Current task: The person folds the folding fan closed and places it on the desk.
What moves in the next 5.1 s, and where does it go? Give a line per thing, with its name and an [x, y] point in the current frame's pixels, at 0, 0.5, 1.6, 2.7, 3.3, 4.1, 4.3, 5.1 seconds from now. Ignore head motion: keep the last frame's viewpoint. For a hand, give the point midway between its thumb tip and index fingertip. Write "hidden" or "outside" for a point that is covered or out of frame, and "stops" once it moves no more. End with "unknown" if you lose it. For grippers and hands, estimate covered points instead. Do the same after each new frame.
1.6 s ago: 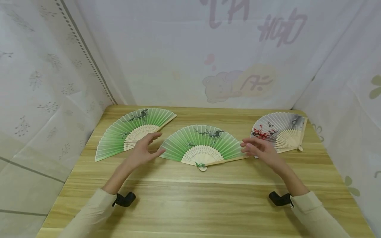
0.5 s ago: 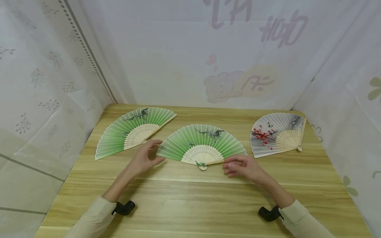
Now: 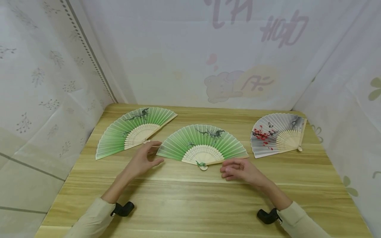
right hand: [220, 169] [219, 172] [213, 168] [212, 167] [211, 164] stops

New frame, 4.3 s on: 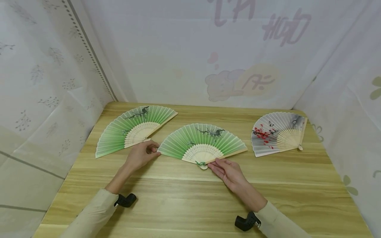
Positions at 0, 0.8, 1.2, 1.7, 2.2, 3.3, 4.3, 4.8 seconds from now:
green folding fan with tassel: [202, 142] [203, 143] [204, 141] [204, 139] [205, 138] [208, 133] [210, 122] [210, 119]
left hand: [154, 151] [153, 154] [154, 152] [154, 150] [155, 148] [157, 144] [160, 128] [161, 124]
right hand: [210, 161] [212, 161] [213, 159] [213, 159] [214, 158] [218, 154] [216, 143] [216, 140]

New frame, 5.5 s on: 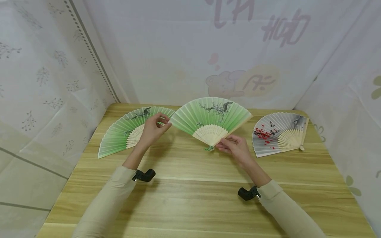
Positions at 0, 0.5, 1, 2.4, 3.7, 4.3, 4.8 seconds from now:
green folding fan with tassel: [210, 121] [210, 122] [209, 122] [204, 128] [201, 133] stops
left hand: [165, 122] [164, 124] [164, 124] [172, 118] [180, 116] [184, 116] [185, 116]
right hand: [216, 141] [216, 142] [216, 141] [208, 146] [202, 150] stops

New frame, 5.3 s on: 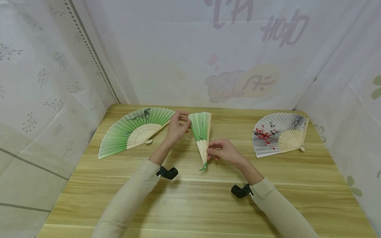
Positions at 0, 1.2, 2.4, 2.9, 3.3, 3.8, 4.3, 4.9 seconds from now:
left hand: [185, 118] [192, 121] [194, 124] [194, 126] [193, 126] [194, 128] [197, 136] [200, 142]

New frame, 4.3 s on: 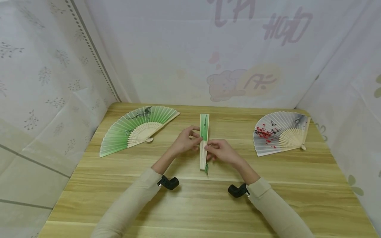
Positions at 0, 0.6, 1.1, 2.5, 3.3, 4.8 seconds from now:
green folding fan with tassel: [204, 140] [207, 140] [210, 139] [212, 134] stops
left hand: [197, 135] [200, 140] [203, 140] [205, 137] [205, 138] [195, 139]
right hand: [199, 149] [205, 143] [208, 142] [208, 137] stops

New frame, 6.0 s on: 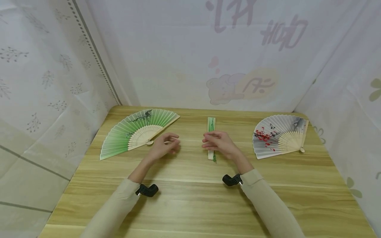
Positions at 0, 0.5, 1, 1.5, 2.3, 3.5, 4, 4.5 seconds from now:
left hand: [173, 140] [166, 141] [161, 142] [155, 142] [144, 140] [117, 147] [102, 153] [94, 156]
right hand: [201, 136] [195, 137] [189, 138] [184, 140] [178, 141] [167, 142] stops

